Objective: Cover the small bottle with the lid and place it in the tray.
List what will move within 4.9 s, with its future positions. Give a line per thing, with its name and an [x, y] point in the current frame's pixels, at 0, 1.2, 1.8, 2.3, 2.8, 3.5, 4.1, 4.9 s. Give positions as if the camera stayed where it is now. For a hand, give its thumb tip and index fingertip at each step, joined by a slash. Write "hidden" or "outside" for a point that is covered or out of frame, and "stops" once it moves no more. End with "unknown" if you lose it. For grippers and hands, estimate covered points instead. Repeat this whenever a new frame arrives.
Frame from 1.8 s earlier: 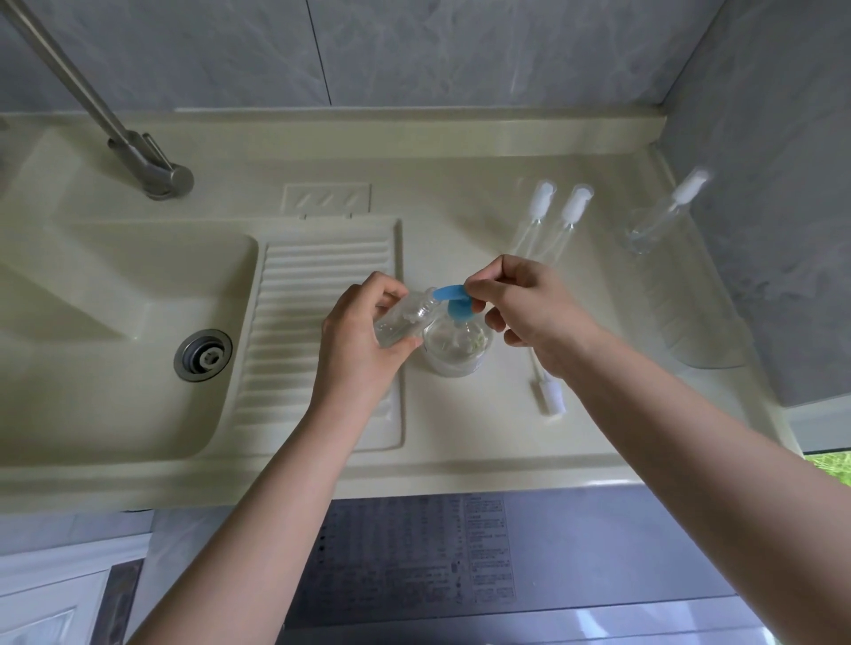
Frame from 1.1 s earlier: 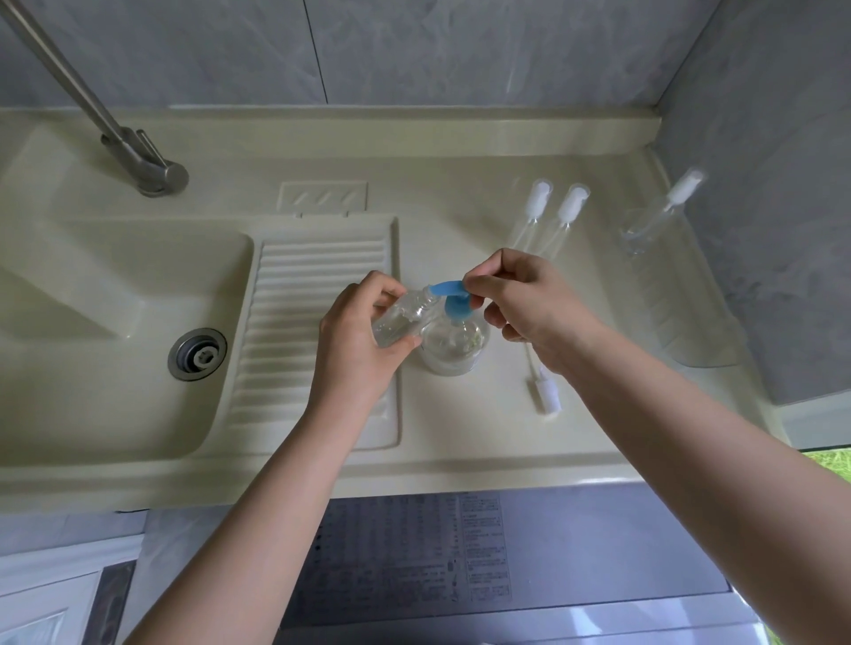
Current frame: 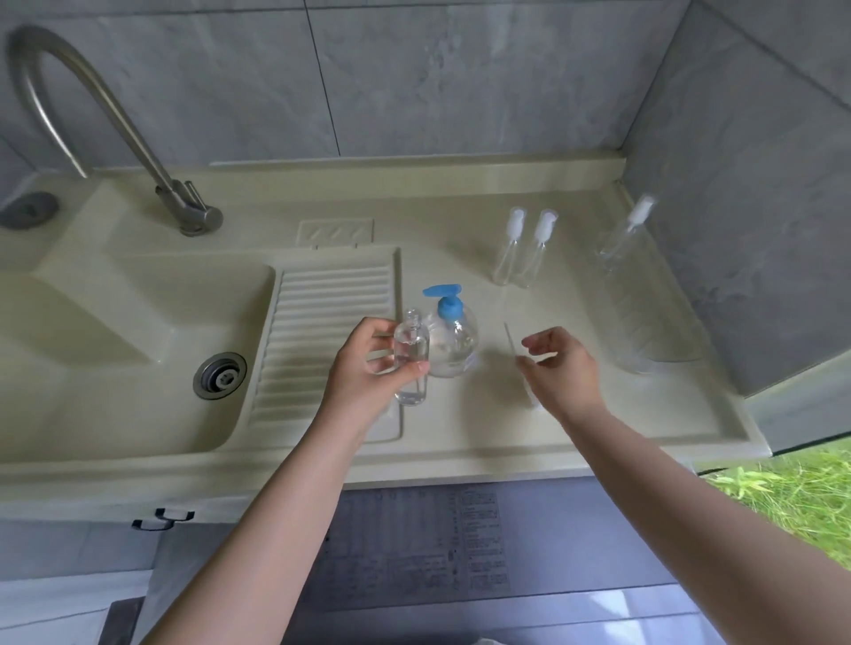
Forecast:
small clear plastic bottle: [411, 359] [455, 408] [454, 401] [468, 394] [504, 392] [530, 387] [530, 391] [542, 392]
white spray cap with tube: [532, 392] [623, 372] [688, 324] [663, 311] [581, 331] [624, 318] [640, 342] [638, 326]
left hand: [427, 368]/[404, 334] [479, 414]/[447, 374] [484, 413]/[457, 373] [497, 408]/[476, 366] [530, 402]/[518, 344] [555, 393]/[540, 333] [554, 396]/[544, 337] [556, 396]/[553, 346]
right hand: [523, 358]/[523, 346] [589, 369]/[599, 351] [654, 294]/[638, 330] [609, 296]/[617, 329] [563, 354]/[550, 320] [586, 333]/[590, 304] [609, 301]/[605, 284] [580, 347]/[592, 316]

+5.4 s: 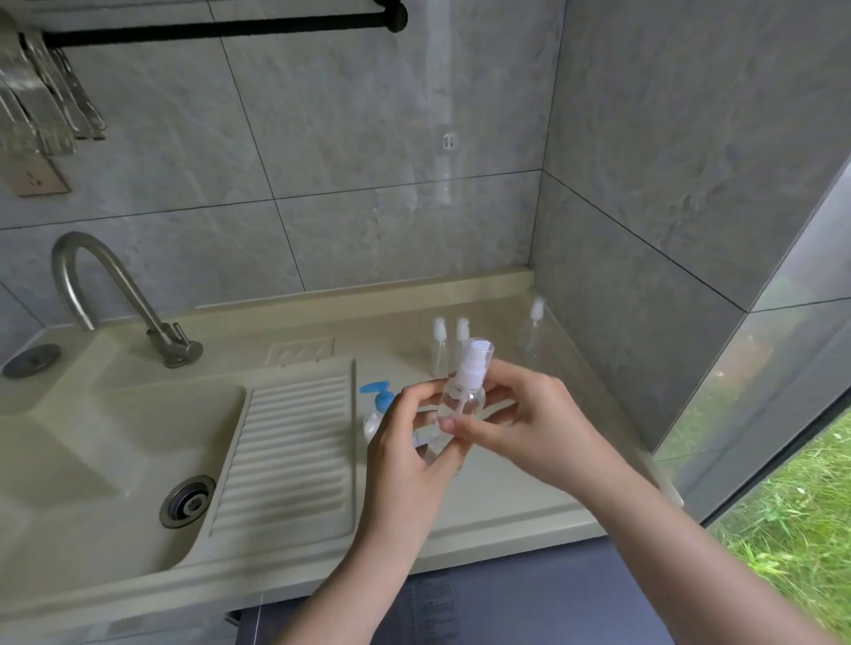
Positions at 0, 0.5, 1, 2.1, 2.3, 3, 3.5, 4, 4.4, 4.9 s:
small clear plastic bottle: [455, 416] [526, 387] [551, 357] stops
white spray cap with tube: [473, 363] [547, 342] [558, 327] [552, 329] stops
small clear plastic bottle: [439, 359] [439, 359] [439, 359] [439, 359] [439, 359] [441, 360] [430, 328] [450, 390] [456, 403] [441, 404]
white spray cap with tube: [439, 328] [439, 328] [439, 328] [439, 328] [439, 328] [441, 329] [442, 292] [449, 340] [453, 347] [438, 347]
left hand: [471, 428]/[455, 393] [523, 414]/[500, 379] [517, 397]/[519, 371] [533, 384]/[527, 358] [522, 361]/[517, 337] [416, 351]/[418, 332] [435, 345]/[402, 297] [474, 389]/[458, 383] [480, 396]/[464, 379] [467, 386]/[449, 382]
right hand: [442, 423]/[453, 404] [521, 381]/[531, 374] [544, 352]/[557, 340] [539, 351]/[562, 318] [550, 317]/[570, 278] [440, 328]/[425, 315] [442, 301]/[425, 273] [425, 349]/[453, 337] [426, 364]/[442, 316] [440, 360]/[441, 306]

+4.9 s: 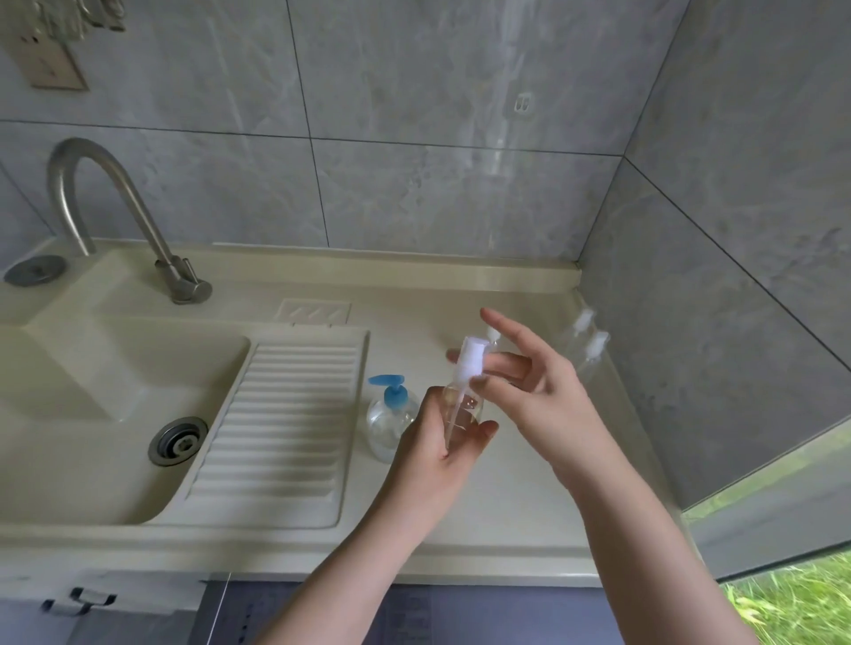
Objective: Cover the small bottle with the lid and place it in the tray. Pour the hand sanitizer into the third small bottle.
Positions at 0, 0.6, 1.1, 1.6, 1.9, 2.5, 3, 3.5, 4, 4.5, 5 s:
small clear plastic bottle: [459, 419] [451, 406] [407, 426] [360, 449] [320, 459] [330, 392] [339, 392] stops
white spray cap with tube: [471, 360] [550, 307] [519, 486] [500, 478] hidden hidden hidden hidden hidden [486, 476] [486, 476]
left hand: [499, 418]/[475, 401] [478, 420]/[462, 403] [434, 438]/[420, 421] [388, 464]/[374, 448] [334, 471]/[340, 447] [340, 411]/[329, 377] [352, 410]/[346, 375] [354, 412]/[342, 376] [355, 411]/[346, 376] stops
right hand: [471, 379]/[484, 311] [535, 315]/[547, 272] [506, 479]/[519, 484] [495, 488]/[501, 486] [482, 454]/[476, 447] [402, 373]/[396, 375] [399, 380]/[399, 381] [398, 382]/[407, 383] [397, 387]/[406, 387] [399, 380]/[407, 379] [401, 380]/[407, 378]

